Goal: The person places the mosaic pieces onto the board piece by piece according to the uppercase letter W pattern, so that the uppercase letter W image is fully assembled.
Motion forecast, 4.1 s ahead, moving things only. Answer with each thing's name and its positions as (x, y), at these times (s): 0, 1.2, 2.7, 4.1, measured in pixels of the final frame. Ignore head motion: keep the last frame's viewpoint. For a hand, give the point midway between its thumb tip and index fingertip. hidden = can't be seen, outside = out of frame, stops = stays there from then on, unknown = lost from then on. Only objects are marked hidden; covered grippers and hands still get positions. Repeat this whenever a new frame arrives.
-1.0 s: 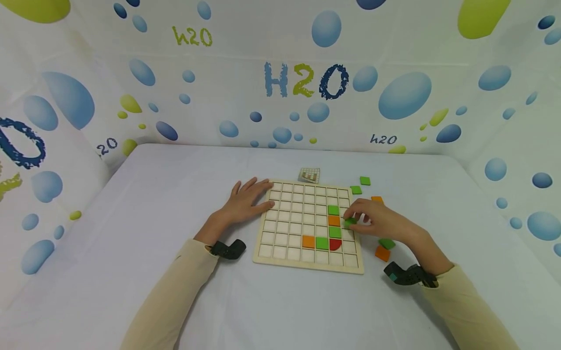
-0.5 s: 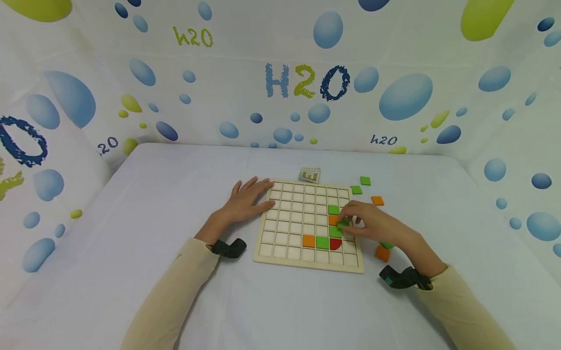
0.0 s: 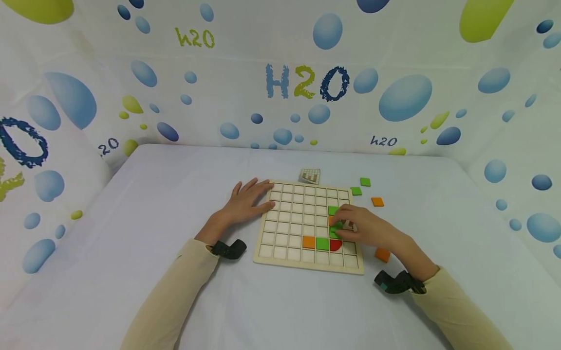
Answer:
green square tile: (336, 227) (320, 233) (308, 229) (308, 231)
right hand: (326, 231) (313, 237) (301, 236) (311, 230)

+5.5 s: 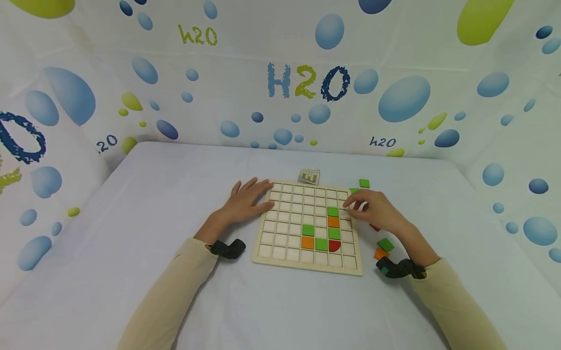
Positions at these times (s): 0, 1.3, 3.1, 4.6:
orange square tile: (376, 202) (376, 202) (371, 205) (350, 212)
right hand: (339, 210) (360, 204) (360, 206) (340, 214)

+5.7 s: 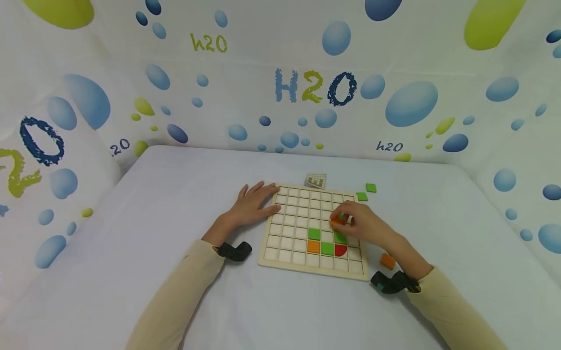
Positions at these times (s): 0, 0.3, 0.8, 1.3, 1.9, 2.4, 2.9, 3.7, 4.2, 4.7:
orange square tile: (337, 223) (331, 220) (325, 221) (319, 223) (314, 222) stops
right hand: (325, 224) (320, 223) (314, 224) (314, 226) (309, 228) (308, 228) (315, 226) (334, 219) (348, 220) (359, 225)

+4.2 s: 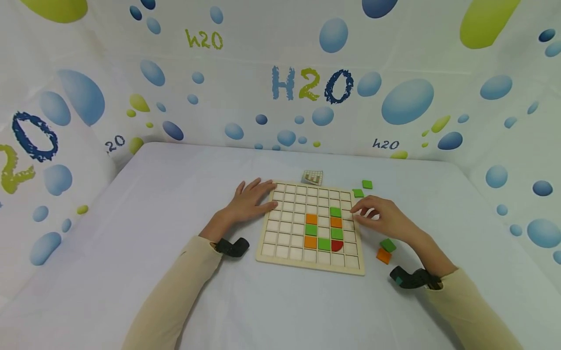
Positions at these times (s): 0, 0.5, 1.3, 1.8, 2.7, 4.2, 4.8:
green square tile: (387, 245) (387, 245) (387, 245) (386, 244) (385, 241) (369, 236) (364, 237)
right hand: (347, 216) (358, 222) (371, 232) (377, 243) (377, 244) (360, 238) (355, 240)

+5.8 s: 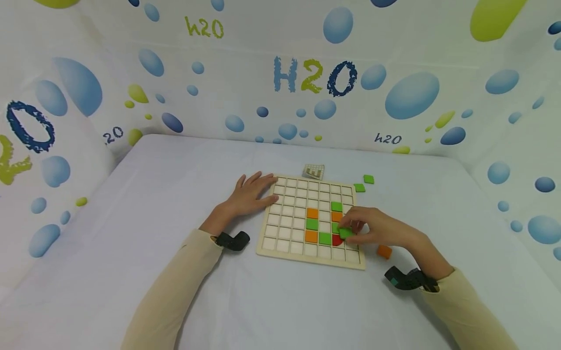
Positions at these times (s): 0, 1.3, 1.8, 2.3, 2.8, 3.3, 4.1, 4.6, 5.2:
green square tile: (345, 233) (329, 236) (323, 237) (316, 238) (310, 237) (304, 235) (298, 235) stops
right hand: (335, 237) (319, 241) (313, 242) (306, 242) (299, 241) (294, 239) stops

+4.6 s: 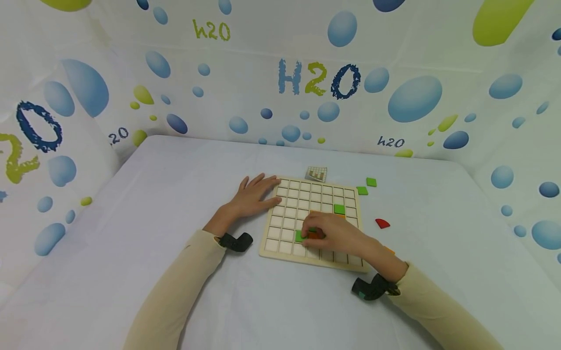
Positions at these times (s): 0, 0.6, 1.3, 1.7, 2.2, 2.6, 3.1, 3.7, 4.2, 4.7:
right hand: (296, 243) (296, 243) (298, 242) (297, 241) (305, 240) (315, 238) (327, 234) (341, 229) (352, 224) (365, 222)

